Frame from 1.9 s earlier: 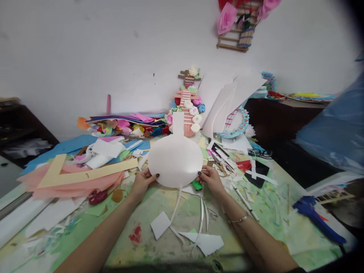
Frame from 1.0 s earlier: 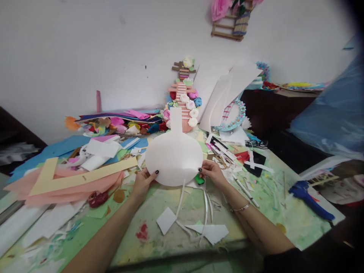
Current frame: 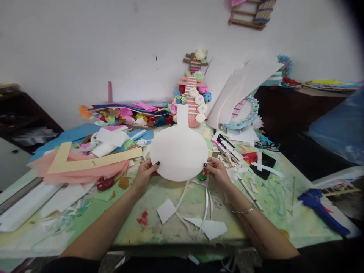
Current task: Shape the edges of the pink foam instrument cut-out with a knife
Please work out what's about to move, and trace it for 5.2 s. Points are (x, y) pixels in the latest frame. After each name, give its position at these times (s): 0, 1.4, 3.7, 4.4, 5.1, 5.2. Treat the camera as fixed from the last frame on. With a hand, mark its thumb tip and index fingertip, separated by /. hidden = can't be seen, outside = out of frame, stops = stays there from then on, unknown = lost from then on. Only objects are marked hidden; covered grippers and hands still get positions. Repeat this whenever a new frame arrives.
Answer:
pale pink foam instrument cut-out: (179, 152) (178, 148) (154, 163) (163, 170) (157, 183) (154, 193)
green-handled knife: (202, 176) (202, 176) (206, 162) (195, 166) (188, 200) (187, 209)
left hand: (161, 163)/(161, 159) (161, 162)/(159, 160) (140, 137)/(137, 140) (149, 138)/(146, 144) (153, 120)/(147, 135) (152, 125)/(145, 139)
right hand: (203, 165)/(203, 163) (204, 163)/(202, 164) (200, 155)/(199, 155) (192, 180)/(198, 187) (193, 214)/(184, 184) (194, 234)/(182, 188)

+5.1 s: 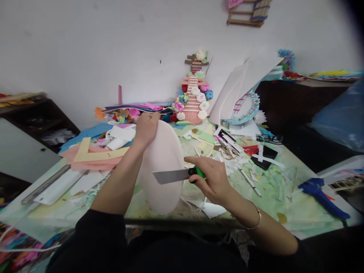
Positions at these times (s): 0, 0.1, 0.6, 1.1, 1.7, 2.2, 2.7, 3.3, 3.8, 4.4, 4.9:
pale pink foam instrument cut-out: (162, 166) (160, 174) (145, 221) (145, 235) (142, 232) (144, 222) (143, 225) (142, 231) (143, 232) (141, 235) (141, 236)
green-handled knife: (187, 174) (185, 180) (166, 232) (170, 240) (168, 234) (161, 237) (164, 231) (162, 226) (162, 229) (172, 214) (176, 203)
left hand: (158, 113)/(153, 125) (157, 117)/(151, 128) (129, 145)/(123, 159) (132, 154)/(127, 166) (131, 152)/(125, 165) (134, 149)/(136, 161) unknown
right hand: (188, 178)/(183, 161) (188, 188)/(182, 163) (167, 255)/(164, 211) outside/(172, 222) (167, 264)/(165, 215) (162, 263)/(155, 214) (166, 256)/(157, 209) (164, 244)/(156, 205) (162, 248)/(156, 204) (172, 224)/(164, 194) (179, 209)/(170, 188)

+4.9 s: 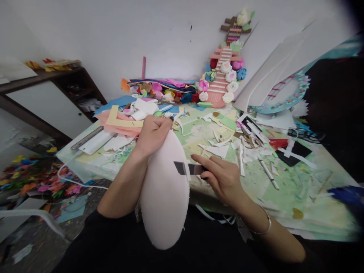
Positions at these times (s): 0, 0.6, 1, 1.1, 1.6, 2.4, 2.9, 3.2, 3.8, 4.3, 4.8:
pale pink foam instrument cut-out: (165, 188) (168, 191) (169, 192) (169, 193) (171, 191) (168, 181) (165, 194) (162, 204) (151, 232) (146, 240) (151, 245)
green-handled knife: (198, 170) (195, 170) (198, 165) (198, 163) (201, 156) (200, 158) (187, 187) (186, 194) (182, 203) (172, 222) (166, 234)
left hand: (170, 122)/(162, 137) (178, 122)/(169, 135) (177, 124)/(169, 137) (178, 123)/(169, 137) (185, 117)/(179, 137) (161, 113)/(154, 128) (156, 121)/(150, 135) (155, 127)/(152, 142) (147, 138)/(138, 158) (152, 148)/(143, 167) (151, 164)/(141, 181)
right hand: (202, 174)/(193, 157) (198, 177)/(188, 155) (201, 170)/(190, 153) (201, 167)/(191, 153) (208, 161)/(195, 150) (206, 165)/(193, 146) (194, 199)/(180, 162) (194, 207)/(178, 168) (187, 216)/(172, 180) (177, 240)/(166, 194) (165, 252)/(158, 208)

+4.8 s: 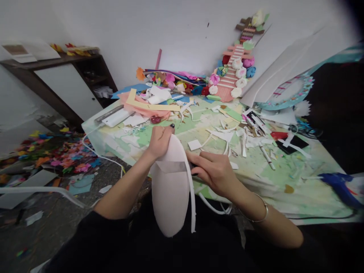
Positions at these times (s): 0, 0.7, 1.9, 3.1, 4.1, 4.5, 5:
pale pink foam instrument cut-out: (170, 185) (174, 210) (172, 203) (181, 218) (182, 213) stops
green-handled knife: (188, 166) (196, 180) (200, 179) (202, 188) (206, 189) stops
left hand: (173, 127)/(164, 139) (182, 139)/(170, 156) (174, 137)/(175, 150) (190, 148)/(180, 164) (189, 154)/(186, 158) (191, 154)/(182, 161) (192, 155)/(182, 163)
right hand: (190, 171)/(181, 153) (201, 187)/(190, 167) (207, 185)/(195, 168) (209, 198)/(200, 183) (214, 197)/(203, 184) (217, 204)/(199, 180) (220, 207)/(195, 175)

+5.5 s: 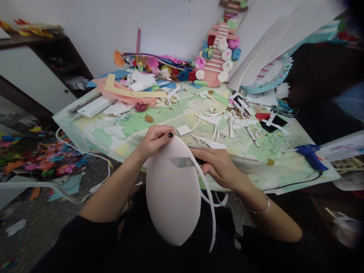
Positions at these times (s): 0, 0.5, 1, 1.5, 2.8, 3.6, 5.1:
pale pink foam instrument cut-out: (173, 190) (173, 191) (174, 187) (176, 185) (180, 193) (181, 193) (182, 190)
green-handled knife: (193, 162) (196, 158) (198, 154) (200, 153) (199, 165) (197, 167) (198, 157)
left hand: (175, 133)/(169, 143) (176, 134)/(170, 144) (174, 142)/(178, 134) (178, 149)/(177, 134) (182, 165)/(181, 149) (185, 167)/(182, 152) (182, 163)/(182, 146)
right hand: (201, 173)/(183, 151) (199, 160)/(185, 150) (203, 159)/(190, 147) (205, 159)/(191, 144) (202, 168)/(188, 154) (204, 172)/(188, 157) (202, 160)/(189, 152)

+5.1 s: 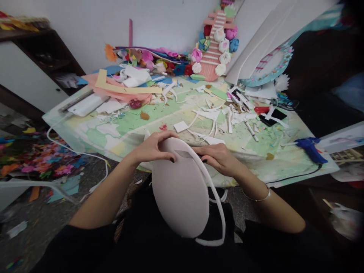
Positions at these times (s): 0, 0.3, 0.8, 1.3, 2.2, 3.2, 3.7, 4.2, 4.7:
pale pink foam instrument cut-out: (180, 189) (180, 191) (183, 193) (183, 191) (181, 189) (185, 194) stops
green-handled knife: (196, 155) (195, 158) (197, 159) (192, 163) (206, 151) (194, 166) (195, 162) (196, 157) (196, 158)
left hand: (179, 161)/(179, 143) (179, 166)/(176, 152) (182, 168)/(176, 153) (184, 165)/(178, 154) (185, 160)/(182, 151) (182, 165)/(179, 157) (181, 162)/(177, 157) (181, 166)/(181, 158) (183, 165)/(179, 160)
right hand: (200, 157)/(187, 150) (198, 160)/(190, 152) (201, 162)/(185, 150) (202, 164)/(188, 156) (212, 143)/(202, 155) (199, 169)/(191, 163) (200, 163)/(191, 160) (200, 158)/(194, 158) (202, 159)/(194, 157)

